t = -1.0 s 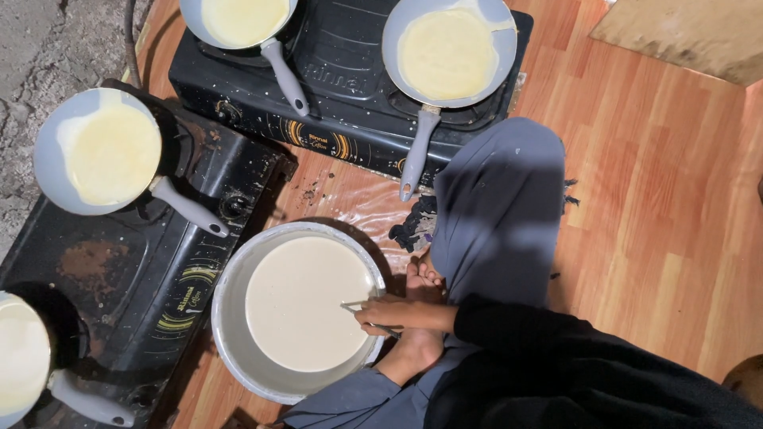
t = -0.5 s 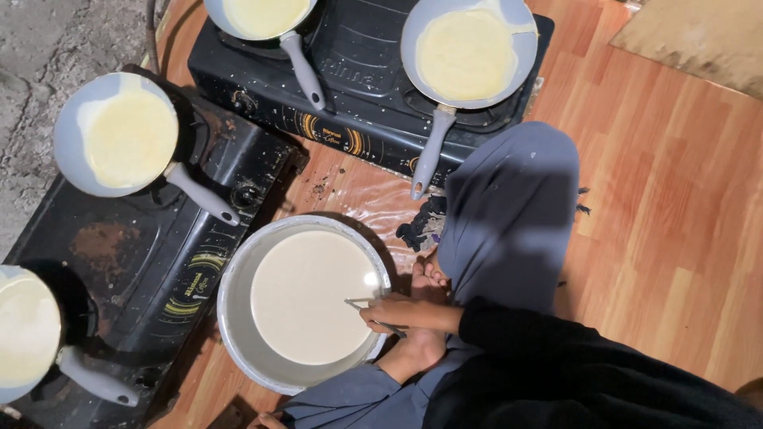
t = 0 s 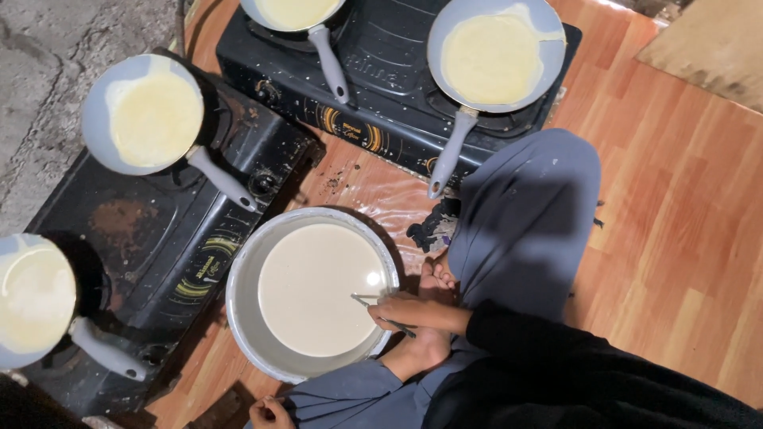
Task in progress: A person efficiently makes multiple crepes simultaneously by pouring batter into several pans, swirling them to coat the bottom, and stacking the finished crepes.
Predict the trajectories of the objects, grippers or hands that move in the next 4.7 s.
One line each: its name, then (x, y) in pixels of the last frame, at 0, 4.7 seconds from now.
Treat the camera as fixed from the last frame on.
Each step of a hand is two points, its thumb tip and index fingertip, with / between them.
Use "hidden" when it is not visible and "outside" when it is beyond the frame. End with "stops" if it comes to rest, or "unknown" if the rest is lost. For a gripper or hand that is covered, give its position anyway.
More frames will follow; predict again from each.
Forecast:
left hand: (266, 398)/(271, 404) (393, 361)/(425, 388)
right hand: (384, 324)/(386, 324) (378, 304)/(390, 316)

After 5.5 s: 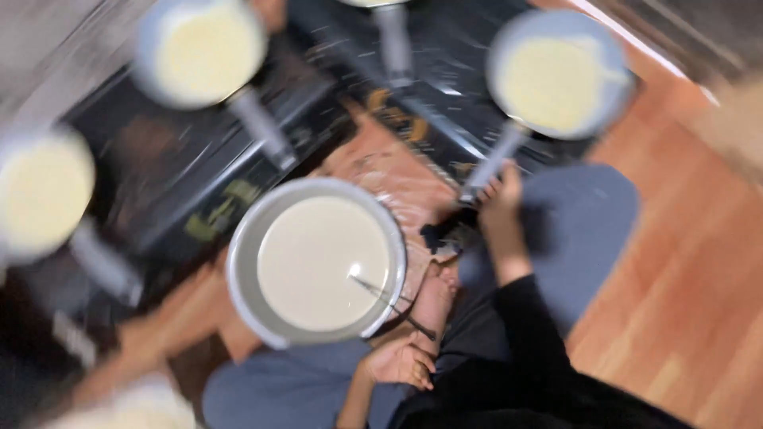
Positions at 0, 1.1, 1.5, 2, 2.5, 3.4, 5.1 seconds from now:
gray frying pan with scorched underside: (556, 76) outside outside outside (351, 80) (550, 98) (534, 105)
gray frying pan with green underside: (379, 5) (379, 5) (379, 5) (379, 5) (379, 5) (379, 5) outside
thin pale yellow crepe: (551, 81) outside outside outside stops
left hand: (414, 333)/(429, 371) (405, 365)/(425, 377) (417, 353)/(433, 368) (406, 372)/(424, 387) (395, 386)/(406, 390) (378, 355)/(398, 375) (388, 363)/(409, 379)
right hand: (509, 165)/(505, 163) outside outside outside (356, 216)/(358, 228) (491, 172)/(483, 181) (366, 60)/(367, 62)

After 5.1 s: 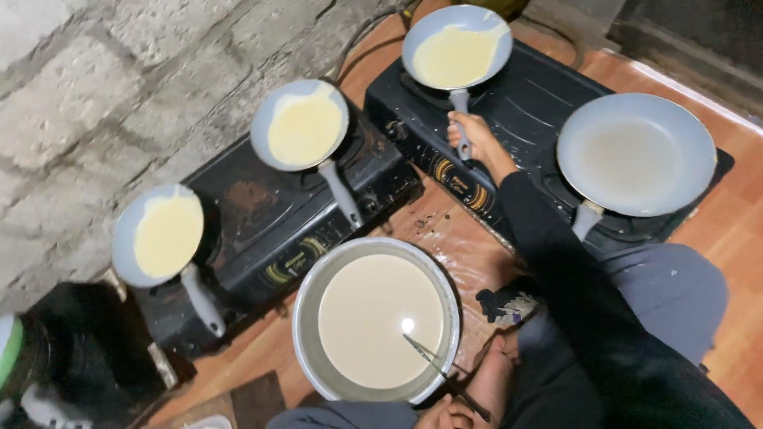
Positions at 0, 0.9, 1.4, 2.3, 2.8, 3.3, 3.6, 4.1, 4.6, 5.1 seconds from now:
gray frying pan with scorched underside: (635, 156) (635, 156) (635, 156) (635, 156) (635, 156) (635, 156) (635, 156) (604, 159) (601, 150) (307, 237)
gray frying pan with green underside: (457, 49) outside outside (341, 86) (440, 46) (447, 49) (439, 59) stops
thin pale yellow crepe: (455, 55) outside outside outside stops
left hand: (447, 398)/(468, 418) (442, 402)/(459, 415) (449, 394)/(462, 410) (436, 401)/(449, 416) unknown
right hand: (452, 115)/(451, 118) outside outside (343, 177)/(346, 182) (421, 113)/(424, 118) (441, 109)/(429, 118) (517, 194)/(512, 189) (692, 328)/(667, 316) (645, 350)/(630, 315) (461, 356)/(426, 335)

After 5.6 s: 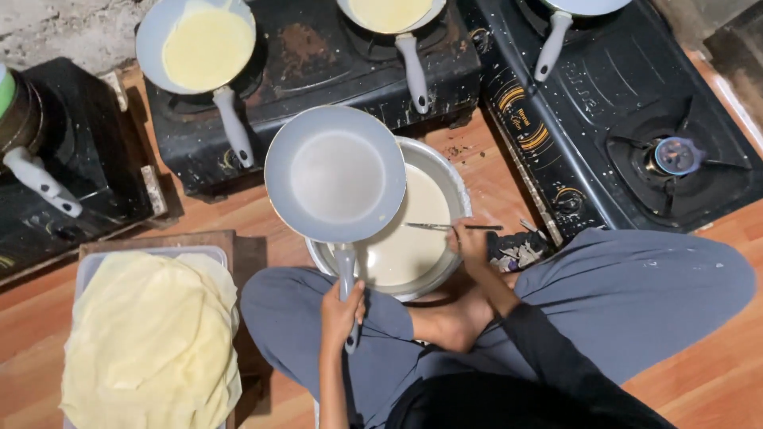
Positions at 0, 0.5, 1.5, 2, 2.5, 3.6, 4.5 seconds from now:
gray frying pan with scorched underside: (335, 176) (324, 174) (339, 205) (360, 186) (340, 168) (357, 209) (366, 182)
long-handled metal ladle: (441, 226) (438, 227) (426, 199) (421, 187) (416, 202) (452, 240) (509, 189)
left hand: (363, 280)/(360, 300) (350, 274)/(349, 290) (359, 292)/(360, 299) (396, 289)/(396, 293) (375, 276)/(372, 275) (366, 290)/(366, 302) (406, 286)/(407, 290)
right hand: (457, 221)/(455, 230) (451, 234)/(446, 241) (458, 202)/(455, 209) (452, 224)/(446, 235) (459, 233)/(451, 247) (475, 265)/(478, 274) (548, 252)/(545, 256)

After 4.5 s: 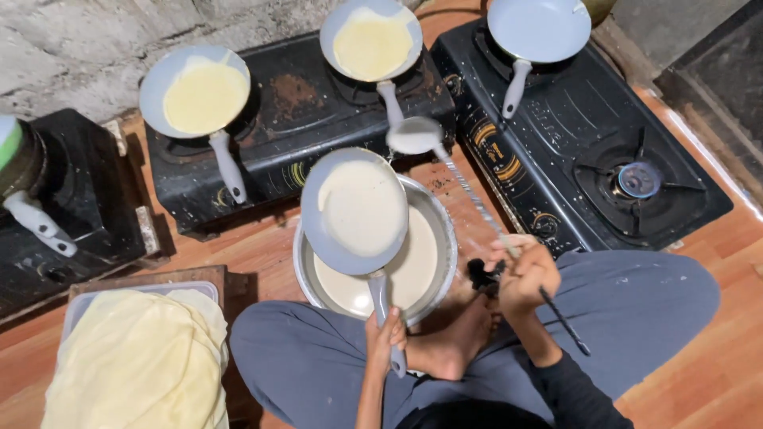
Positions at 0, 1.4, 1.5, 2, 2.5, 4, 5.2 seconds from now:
gray frying pan with scorched underside: (354, 213) (336, 180) (337, 189) (330, 199) (336, 200) (376, 141) (667, 164)
long-handled metal ladle: (483, 212) (471, 249) (474, 250) (470, 252) (459, 251) (462, 254) (480, 228)
left hand: (396, 309)/(397, 314) (355, 289)/(345, 301) (355, 296)/(347, 304) (361, 310)/(359, 321) (361, 308)/(362, 314) (403, 271)/(394, 271) (610, 214)/(594, 225)
right hand: (522, 266)/(518, 270) (507, 277)/(503, 280) (510, 276)/(504, 283) (503, 277)/(496, 282) (492, 274)/(483, 281) (494, 287)/(486, 292) (506, 268)/(501, 270)

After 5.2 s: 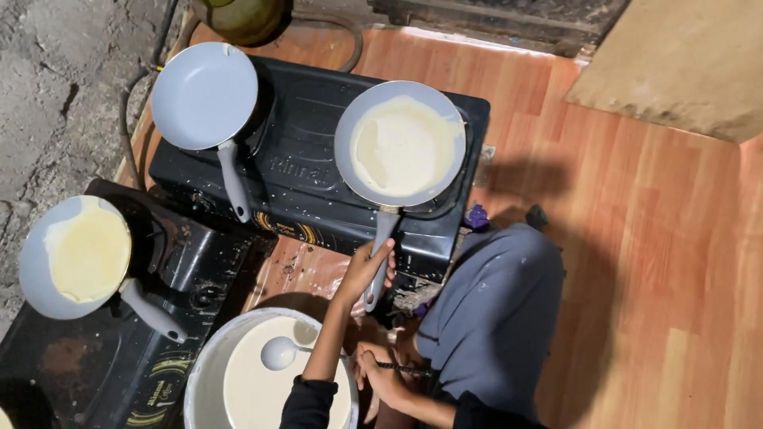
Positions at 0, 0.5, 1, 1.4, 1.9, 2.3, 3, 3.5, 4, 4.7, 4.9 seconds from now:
gray frying pan with scorched underside: (399, 145) (413, 154) stops
gray frying pan with green underside: (205, 98) (210, 105) (166, 210) outside outside outside outside outside outside outside outside
long-handled metal ladle: (312, 352) (332, 378) (344, 366) (310, 389) (312, 397) (332, 380) outside outside outside outside outside
left hand: (391, 242)/(392, 256) (243, 171)/(255, 182) (248, 363)/(253, 362) outside outside outside outside outside outside outside outside
right hand: (366, 357)/(361, 368) (374, 376)/(389, 367) (370, 367)/(366, 379) (337, 390)/(334, 400) (329, 380)/(332, 395) (348, 362)/(345, 375) outside outside outside outside outside

